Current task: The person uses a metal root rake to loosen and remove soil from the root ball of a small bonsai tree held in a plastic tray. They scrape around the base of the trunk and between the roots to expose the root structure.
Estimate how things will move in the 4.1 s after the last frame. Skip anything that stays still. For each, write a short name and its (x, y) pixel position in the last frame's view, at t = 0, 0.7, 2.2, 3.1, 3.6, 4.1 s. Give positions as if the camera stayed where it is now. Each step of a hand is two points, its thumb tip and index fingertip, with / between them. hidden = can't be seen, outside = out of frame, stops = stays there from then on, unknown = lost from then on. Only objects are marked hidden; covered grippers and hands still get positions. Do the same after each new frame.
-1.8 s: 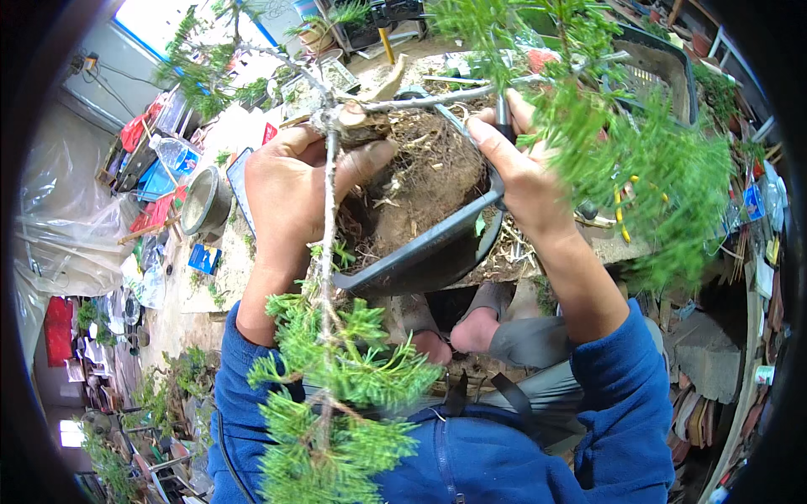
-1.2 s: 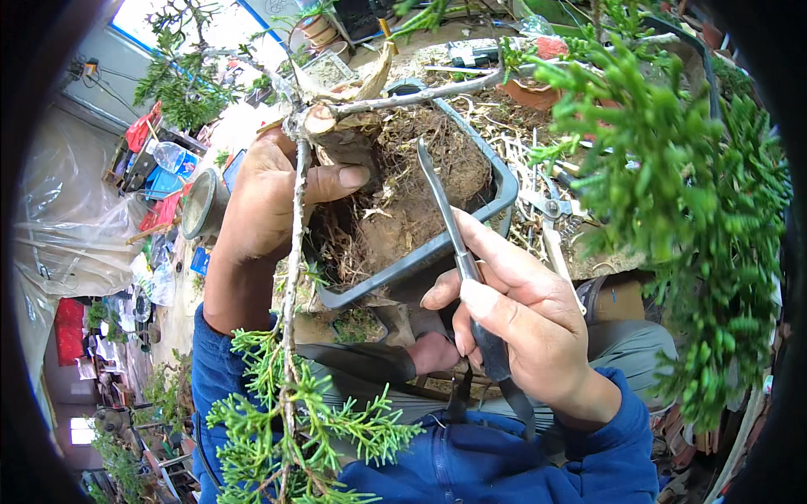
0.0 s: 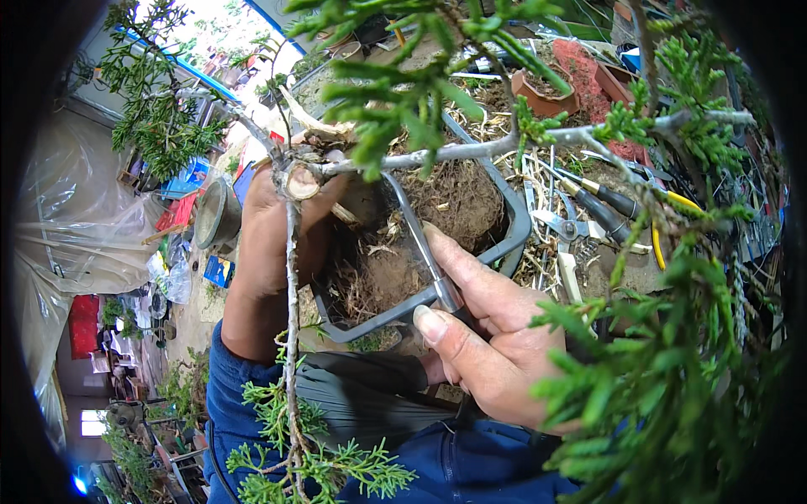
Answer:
juniper bonsai tree with root ball: (325, 174) (329, 167) (339, 177) (340, 166) (335, 160) (339, 166)
black-handled metal root rake: (440, 283) (478, 267) (437, 329) (447, 280) (451, 274) (470, 306)
left hand: (336, 181)/(351, 140) (418, 181)/(389, 135) (360, 245)/(390, 140) (359, 191)/(362, 166) (367, 165)/(364, 153) (391, 198)/(369, 147)
right hand: (430, 326)/(429, 236) (466, 308)/(434, 237) (442, 343)/(407, 281) (438, 314)/(433, 225) (452, 291)/(433, 227) (486, 299)/(423, 251)

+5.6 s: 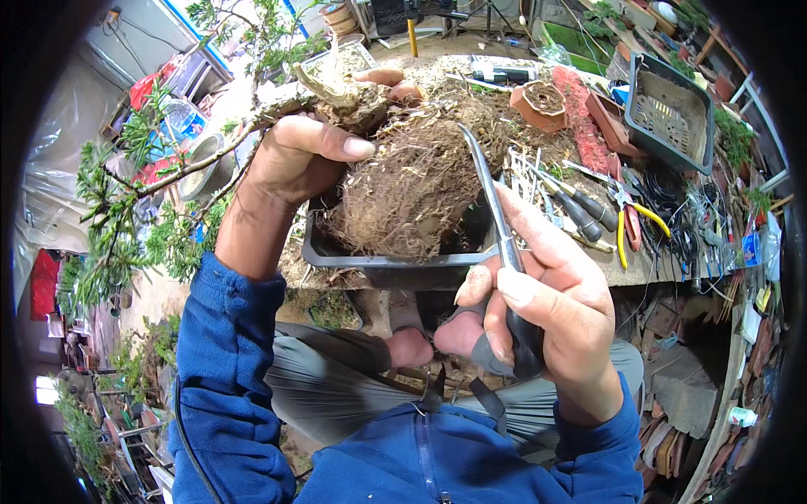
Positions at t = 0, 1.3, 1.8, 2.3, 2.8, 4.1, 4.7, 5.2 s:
black-handled metal root rake: (507, 246) (425, 129) (434, 143) (435, 135) (426, 113) (423, 142) (423, 143) (453, 113)
left hand: (352, 150)/(403, 76) (362, 162)/(403, 77) (360, 169)/(406, 78) (361, 168)/(403, 78) (358, 170)/(404, 75) (361, 167)/(402, 77) (363, 166)/(405, 74) (365, 170)/(415, 93)
right hand: (511, 276)/(490, 193) (510, 181)/(458, 125) (521, 187)/(471, 142) (530, 185)/(477, 145) (499, 163)/(449, 115) (522, 185)/(458, 135) (528, 187)/(465, 141) (546, 165)/(488, 118)

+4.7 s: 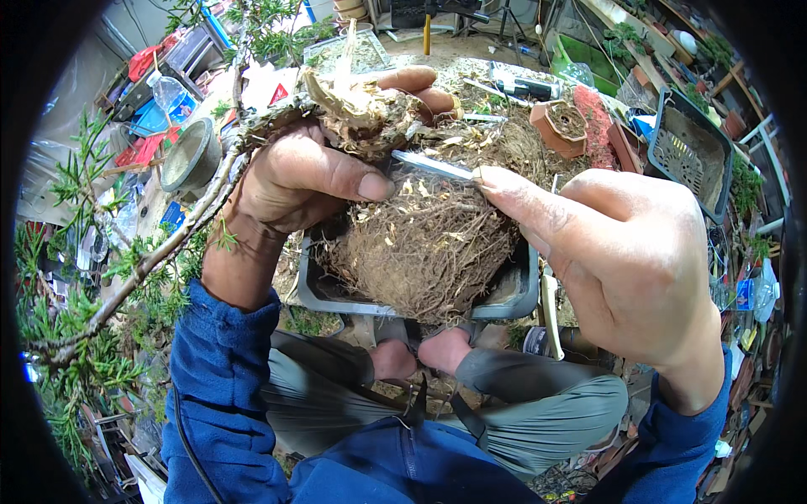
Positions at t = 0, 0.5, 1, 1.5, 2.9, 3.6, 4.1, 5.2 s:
juniper bonsai tree with root ball: (366, 126) (369, 127) (367, 126) (373, 125) (425, 158) (428, 166) (431, 163) (439, 159)
black-handled metal root rake: (451, 171) (489, 138) (466, 153) (508, 77) (475, 332) (467, 319) (486, 324) (509, 309)
left hand: (376, 191)/(430, 77) (379, 198)/(441, 102) (375, 194)/(444, 96) (375, 188)/(426, 82) (446, 144)/(435, 129) (419, 224)/(417, 169) (396, 236)/(421, 130) (424, 191)/(412, 148)
right hand: (563, 240)/(505, 180) (583, 215)/(531, 152) (562, 213)/(506, 153) (463, 147)/(470, 2) (483, 353)/(477, 273) (453, 331)/(456, 249) (468, 357)/(469, 261) (492, 346)/(485, 247)

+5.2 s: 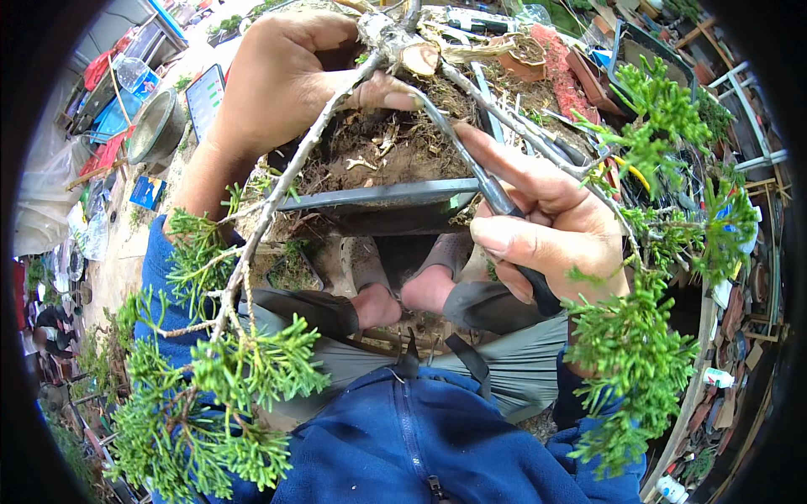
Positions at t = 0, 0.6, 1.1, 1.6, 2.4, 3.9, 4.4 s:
juniper bonsai tree with root ball: (401, 66) (401, 67) (418, 54) (399, 63) (379, 76) (394, 70) (395, 69)
black-handled metal root rake: (489, 189) (475, 198) (453, 104) (450, 99) (464, 114) (511, 155) (443, 219)
gray plastic tray: (388, 149) (388, 149) (421, 147) (424, 150) (421, 143) stops
left hand: (389, 94)/(375, 60) (389, 113)/(392, 59) (416, 100)/(385, 50) (386, 95)/(380, 65) (366, 79)/(353, 52) (402, 121)/(401, 51) (400, 118)/(400, 55)
right hand: (478, 224)/(455, 137) (465, 233)/(457, 150) (515, 184)/(482, 122) (478, 214)/(479, 123) (516, 214)/(509, 145) (514, 197)/(495, 126) (466, 210)/(431, 148)

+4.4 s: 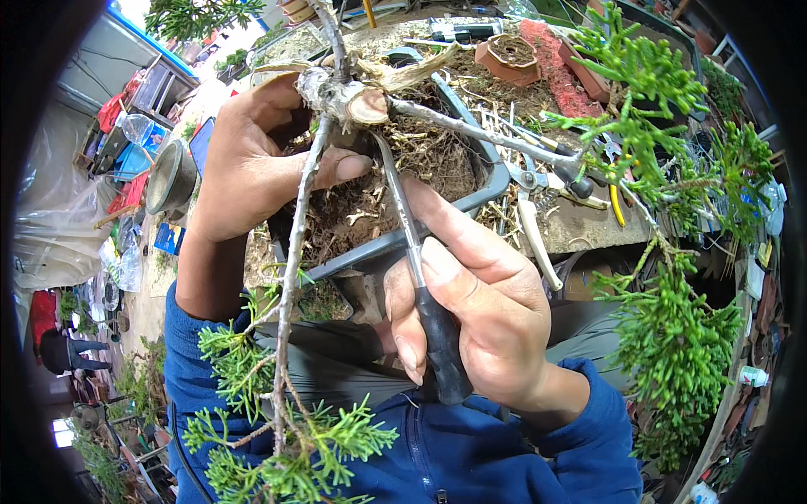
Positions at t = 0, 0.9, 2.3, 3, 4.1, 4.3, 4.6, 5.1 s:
juniper bonsai tree with root ball: (353, 113) (350, 113) (342, 118) (387, 82) (407, 69) (404, 67) (403, 67) (322, 88)
black-handled metal root rake: (417, 265) (413, 257) (407, 233) (485, 227) (467, 226) (465, 226) (440, 239) (503, 248)
gray plastic tray: (391, 186) (391, 186) (391, 186) (409, 177) (388, 176) (394, 178) (408, 173) (385, 165)
left hand: (364, 165)/(360, 94) (368, 178)/(357, 101) (375, 181)/(354, 109) (394, 122)/(377, 79) (384, 77)/(376, 45) (387, 75)/(379, 47) (399, 73)/(381, 58) (316, 60)/(319, 42)
right hand: (436, 256)/(403, 188) (423, 247)/(397, 181) (409, 262)/(393, 197) (483, 239)/(486, 166) (475, 193)/(469, 132) (485, 192)/(459, 135) (471, 214)/(427, 168) (502, 249)/(505, 159)

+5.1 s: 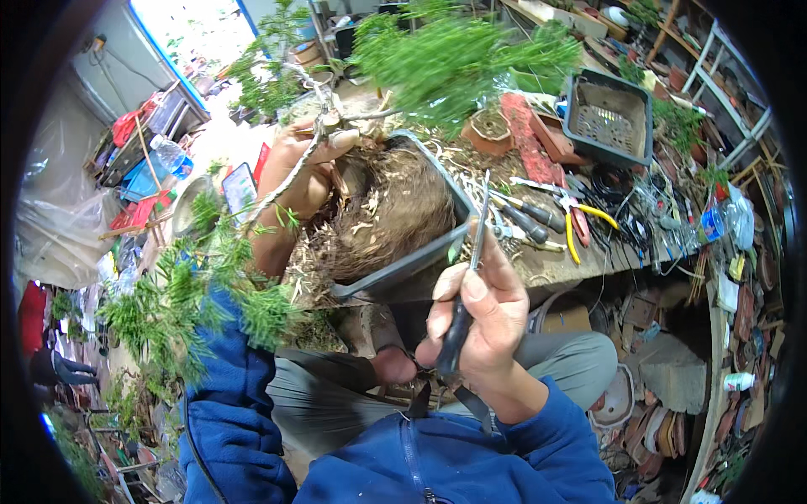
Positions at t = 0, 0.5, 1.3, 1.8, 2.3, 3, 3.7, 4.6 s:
juniper bonsai tree with root ball: (347, 157) (336, 181) (362, 179) (368, 153) (367, 157) (351, 151) (357, 139) (352, 149)
black-handled metal root rake: (470, 277) (462, 256) (470, 246) (525, 236) (545, 223) (522, 187) (464, 192) (495, 200)
gray plastic tray: (391, 220) (368, 229) (374, 236) (370, 233) (361, 236) (354, 242) (372, 234) (357, 226)
left hand: (345, 137)/(345, 119) (319, 149)/(349, 99) (324, 162)/(314, 141) (358, 178)/(355, 139) (316, 186)/(330, 157) (341, 191)/(326, 160) (337, 101)/(351, 127) (329, 122)/(328, 137)
right hand: (469, 276)/(473, 217) (452, 249)/(458, 208) (463, 236)/(456, 205) (509, 225)/(504, 196) (536, 233)/(532, 204) (490, 176)/(496, 153) (446, 171)/(441, 164) (482, 178)/(473, 181)

